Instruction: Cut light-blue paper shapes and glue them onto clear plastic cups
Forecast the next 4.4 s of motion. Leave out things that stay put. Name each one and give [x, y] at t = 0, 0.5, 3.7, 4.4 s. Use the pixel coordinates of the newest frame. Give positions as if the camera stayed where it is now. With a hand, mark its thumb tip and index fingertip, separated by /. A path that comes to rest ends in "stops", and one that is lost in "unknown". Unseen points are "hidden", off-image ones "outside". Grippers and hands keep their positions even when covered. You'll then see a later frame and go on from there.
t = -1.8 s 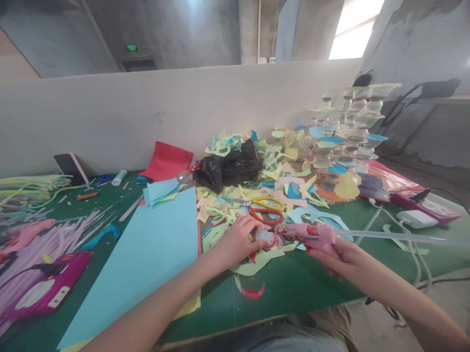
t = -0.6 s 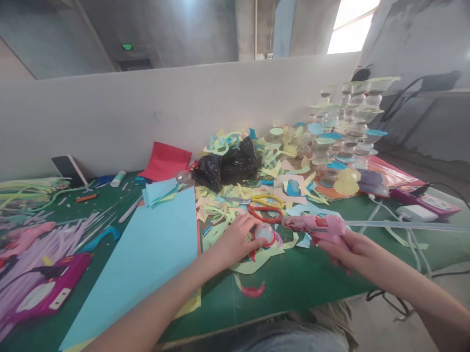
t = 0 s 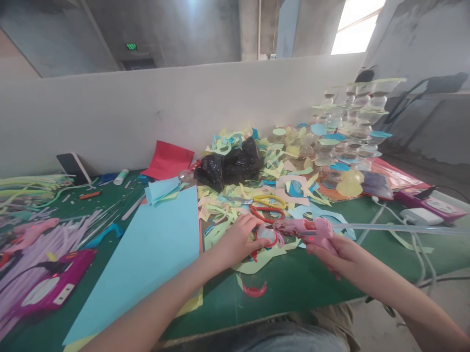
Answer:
pink hot glue gun: [314, 230] [313, 230] [326, 216] hidden
left hand: [270, 242]/[266, 231] [270, 242]/[266, 231] [188, 157]/[189, 156] unknown
right hand: [304, 245]/[307, 254] [304, 243]/[306, 249] [344, 215]/[333, 214] [278, 178]/[278, 184]

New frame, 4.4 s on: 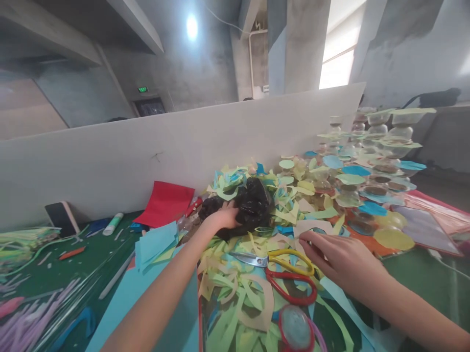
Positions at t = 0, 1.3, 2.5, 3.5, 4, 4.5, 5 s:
clear plastic cup: hidden hidden hidden [295, 295] [303, 302] [302, 305] [301, 309]
right hand: [306, 243]/[305, 247] [335, 280]/[337, 286] [309, 277]/[320, 290] [315, 312]/[296, 293] [322, 320]/[306, 311] [323, 328]/[306, 318] [322, 340]/[309, 329]

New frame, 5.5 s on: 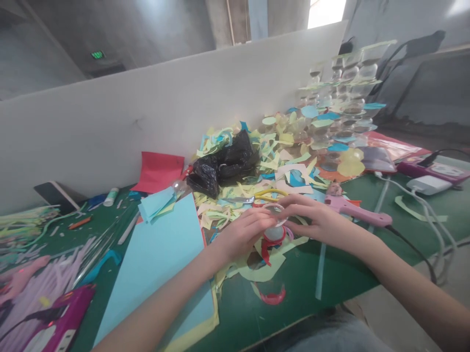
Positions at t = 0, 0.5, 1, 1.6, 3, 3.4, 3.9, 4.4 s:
small light-blue paper piece: [157, 202] [157, 202] [158, 200] [159, 199] [235, 190] [235, 196] [233, 194] [233, 191]
left hand: [267, 232]/[283, 227] [244, 223]/[257, 213] [163, 208]/[158, 204] [162, 208]/[162, 204] [228, 204]/[230, 201] [232, 203]/[231, 202] [235, 205]/[233, 210] [236, 207]/[233, 206]
right hand: [284, 224]/[275, 223] [286, 221]/[277, 222] [288, 218]/[274, 206] [293, 205]/[283, 200] [239, 195]/[236, 192] [237, 193]/[242, 199] [239, 195]/[241, 194] [238, 197]/[246, 206]

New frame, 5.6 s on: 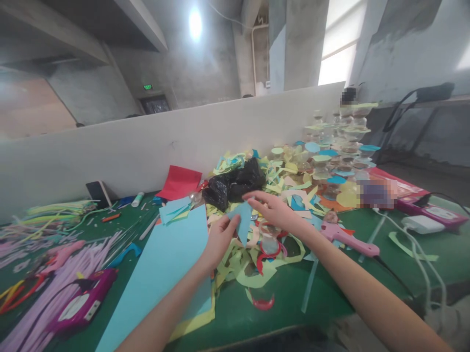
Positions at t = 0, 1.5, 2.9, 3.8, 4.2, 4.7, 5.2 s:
small light-blue paper piece: [242, 219] [239, 212] [245, 215] [244, 213] [243, 209] [242, 210] [236, 213]
left hand: [239, 215]/[239, 226] [245, 222]/[244, 226] [249, 226]/[245, 230] [248, 223]/[245, 227] [247, 221]/[242, 221] [247, 221]/[242, 221] [240, 216]/[239, 222]
right hand: [250, 200]/[250, 202] [243, 211]/[246, 210] [245, 208]/[250, 215] [244, 212]/[248, 215] [244, 218]/[253, 223] [247, 208]/[261, 229] [252, 199]/[258, 215]

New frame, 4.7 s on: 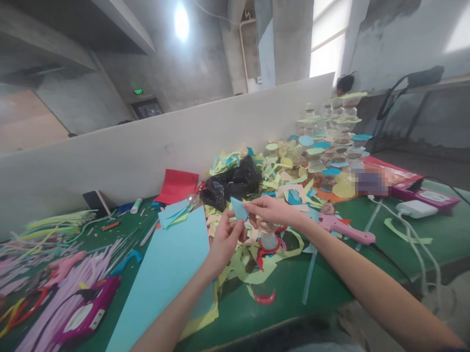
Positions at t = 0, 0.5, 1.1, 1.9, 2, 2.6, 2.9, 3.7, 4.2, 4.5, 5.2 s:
clear plastic cup: [269, 241] [269, 241] [257, 238] [242, 237] [243, 238] [243, 237] [244, 241] stops
clear plastic cup: [268, 227] [268, 227] [257, 222] [239, 224] [240, 224] [241, 223] [240, 228] stops
small light-blue paper piece: [239, 209] [233, 212] [231, 210] [231, 211] [233, 212] [236, 214] [209, 206] [207, 203] [216, 198] stops
red and yellow scissors: hidden [271, 213] [271, 213] [271, 213] [271, 213] [271, 213] [261, 212] [252, 209] [251, 213] [249, 215] [249, 218]
left hand: [244, 220]/[239, 220] [237, 215]/[237, 221] [234, 214]/[236, 219] [231, 216]/[233, 217] [234, 218]/[235, 218] [236, 219]/[235, 219] [211, 210]/[212, 219] [212, 207]/[211, 216] [217, 206]/[214, 205] [218, 207]/[216, 209] [217, 208]/[216, 213]
right hand: [242, 207]/[258, 227] [248, 197]/[255, 212] [253, 217]/[261, 223] [240, 219]/[237, 225] [240, 219]/[237, 225] [240, 217]/[241, 226] [256, 211]/[262, 212] [251, 215]/[263, 212] [242, 222]/[259, 218] [244, 226]/[260, 225] [244, 229]/[258, 228]

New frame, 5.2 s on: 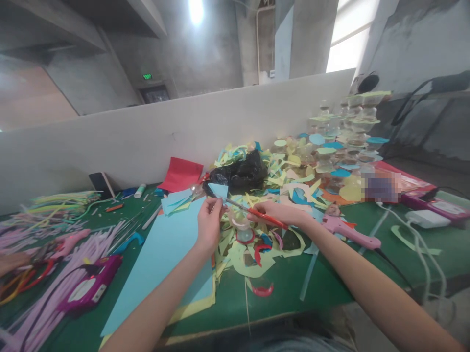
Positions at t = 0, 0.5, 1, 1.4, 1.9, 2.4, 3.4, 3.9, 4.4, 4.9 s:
small light-blue paper piece: [219, 192] [218, 192] [221, 194] [224, 195] [224, 195] [224, 195] [229, 197] stops
left hand: [221, 199]/[219, 204] [223, 200]/[220, 204] [226, 200]/[224, 205] [229, 204]/[226, 208] [227, 202]/[227, 208] [228, 202]/[227, 208] [232, 204]/[232, 211] [228, 203]/[228, 207] [229, 203]/[227, 209] [223, 200]/[221, 206]

